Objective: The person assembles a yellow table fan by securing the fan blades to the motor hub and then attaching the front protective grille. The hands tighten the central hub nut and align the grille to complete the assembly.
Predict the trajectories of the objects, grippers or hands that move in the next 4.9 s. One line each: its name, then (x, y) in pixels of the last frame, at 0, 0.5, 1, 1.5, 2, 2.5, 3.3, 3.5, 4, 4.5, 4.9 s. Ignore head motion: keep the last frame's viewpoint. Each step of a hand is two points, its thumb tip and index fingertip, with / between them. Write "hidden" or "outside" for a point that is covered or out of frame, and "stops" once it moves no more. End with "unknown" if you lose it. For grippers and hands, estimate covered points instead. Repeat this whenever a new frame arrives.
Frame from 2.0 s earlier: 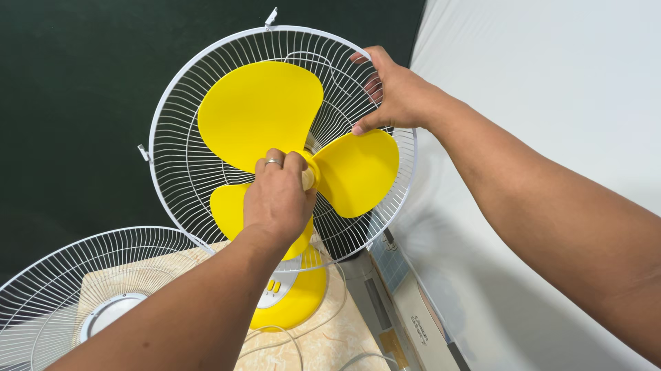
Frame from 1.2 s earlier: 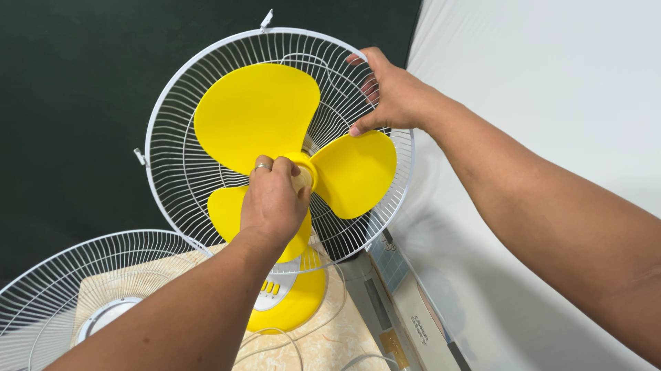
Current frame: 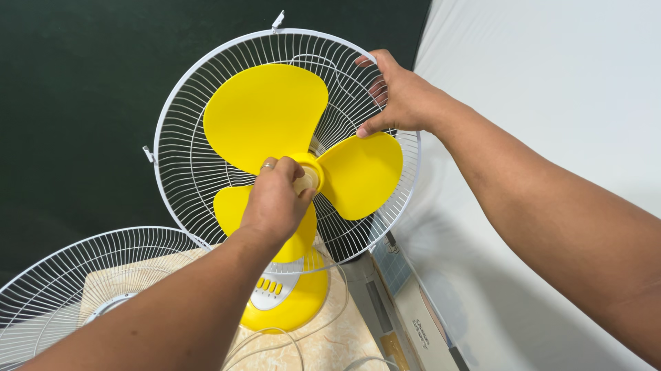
left hand: (311, 192)/(298, 175) (301, 191)/(294, 178) (296, 202)/(299, 179) (302, 196)/(297, 174) (294, 198)/(297, 177) (301, 197)/(291, 181) (304, 197)/(304, 176) (310, 193)/(301, 173) (298, 201)/(300, 171) (299, 202)/(313, 173) (301, 198)/(312, 179)

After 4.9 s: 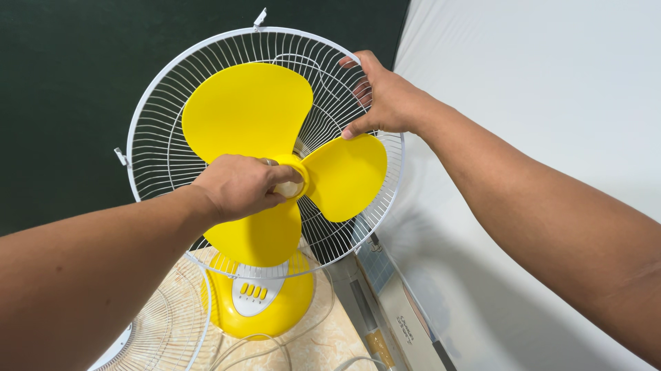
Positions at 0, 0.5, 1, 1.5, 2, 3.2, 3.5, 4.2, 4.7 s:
left hand: (285, 203)/(296, 183) (288, 195)/(295, 185) (287, 200)/(292, 183) (286, 200)/(292, 179) (283, 200)/(293, 180) (291, 200)/(287, 181) (292, 201)/(288, 181) (296, 198)/(282, 182) (297, 195)/(274, 183)

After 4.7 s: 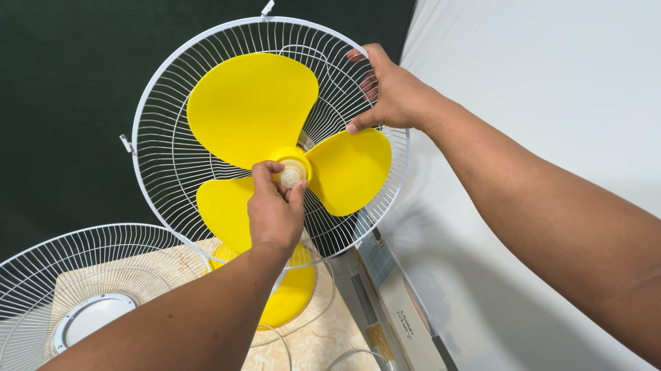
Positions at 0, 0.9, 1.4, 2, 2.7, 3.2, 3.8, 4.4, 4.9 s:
left hand: (303, 184)/(279, 171) (304, 170)/(280, 178) (302, 165)/(282, 182) (297, 163)/(281, 190) (293, 161)/(308, 178) (293, 162)/(308, 179) (297, 202)/(269, 181) (292, 189)/(282, 166) (294, 188)/(281, 167)

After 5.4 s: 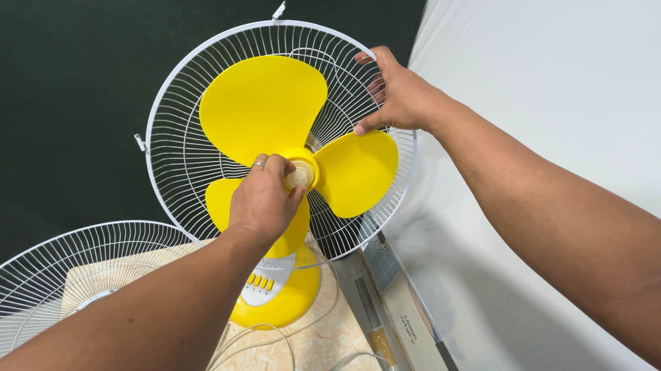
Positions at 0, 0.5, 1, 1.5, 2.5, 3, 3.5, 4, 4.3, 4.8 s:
left hand: (301, 189)/(287, 171) (302, 190)/(285, 172) (304, 188)/(285, 175) (305, 186)/(283, 178) (308, 182)/(282, 182) (311, 179)/(285, 185) (310, 176)/(289, 189) (308, 172)/(292, 191) (307, 171)/(293, 193) (304, 169)/(297, 194)

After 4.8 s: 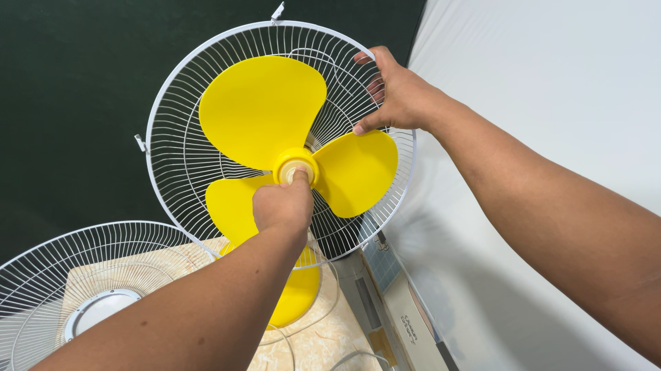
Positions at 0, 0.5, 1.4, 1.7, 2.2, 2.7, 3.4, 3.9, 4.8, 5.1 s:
left hand: (303, 170)/(296, 195) (297, 167)/(305, 198) (292, 169)/(301, 192) (291, 171)/(306, 190) (292, 169)/(305, 210) (308, 197)/(291, 164) (301, 189)/(287, 171) (304, 189)/(287, 172) (307, 187)/(281, 176) (308, 187)/(281, 175)

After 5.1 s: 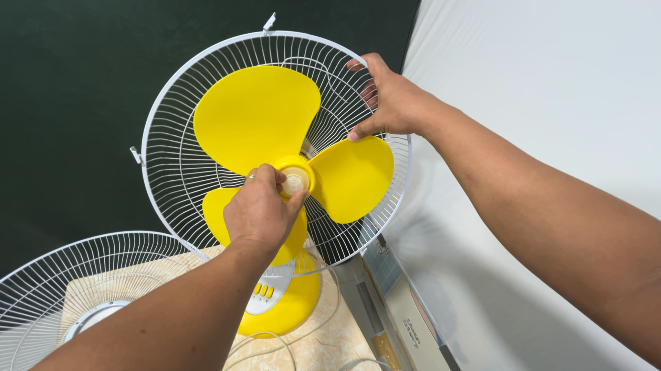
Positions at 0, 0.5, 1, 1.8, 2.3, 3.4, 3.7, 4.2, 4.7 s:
left hand: (304, 195)/(278, 183) (305, 196)/(277, 184) (305, 198)/(277, 186) (305, 193)/(278, 185) (305, 194)/(277, 187) (305, 189)/(277, 188) (305, 188)/(277, 189) (305, 185)/(279, 193) (305, 183)/(282, 196)

